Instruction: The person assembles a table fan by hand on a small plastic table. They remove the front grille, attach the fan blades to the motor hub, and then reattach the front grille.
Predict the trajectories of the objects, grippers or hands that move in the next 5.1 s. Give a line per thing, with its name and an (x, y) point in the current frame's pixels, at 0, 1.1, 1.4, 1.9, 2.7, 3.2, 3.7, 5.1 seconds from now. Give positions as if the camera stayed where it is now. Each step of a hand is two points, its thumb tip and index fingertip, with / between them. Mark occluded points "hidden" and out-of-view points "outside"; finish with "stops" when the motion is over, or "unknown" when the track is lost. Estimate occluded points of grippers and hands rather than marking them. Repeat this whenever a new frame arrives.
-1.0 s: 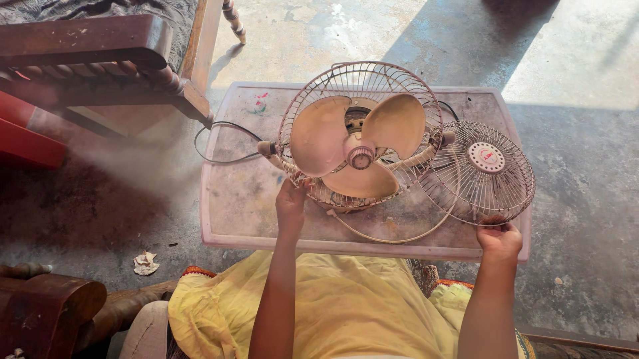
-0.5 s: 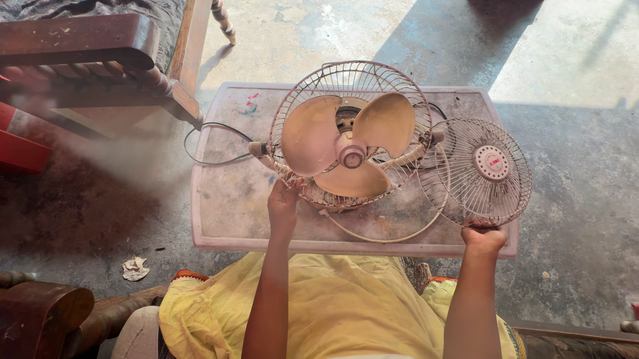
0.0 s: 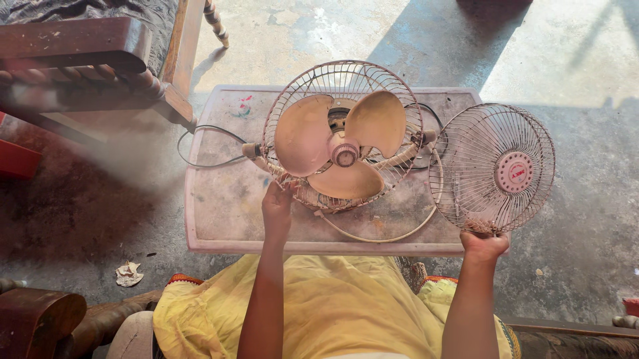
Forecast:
round wire front fan grille: (496, 169) (407, 144) (366, 144) (359, 144) (368, 146) (454, 145) (473, 152) (412, 142)
left hand: (291, 184)/(292, 175) (292, 185)/(292, 176) (290, 184)/(291, 174) (288, 186)/(289, 174) (292, 187)/(292, 177) (292, 187)/(269, 177) (292, 187)/(268, 174) (298, 190)/(273, 170)
right hand: (503, 217)/(498, 202) (452, 184)/(431, 170) (435, 177)/(416, 176) (431, 179)/(415, 183) (437, 178)/(417, 170) (466, 201)/(450, 186) (476, 204)/(462, 192) (461, 180)/(441, 168)

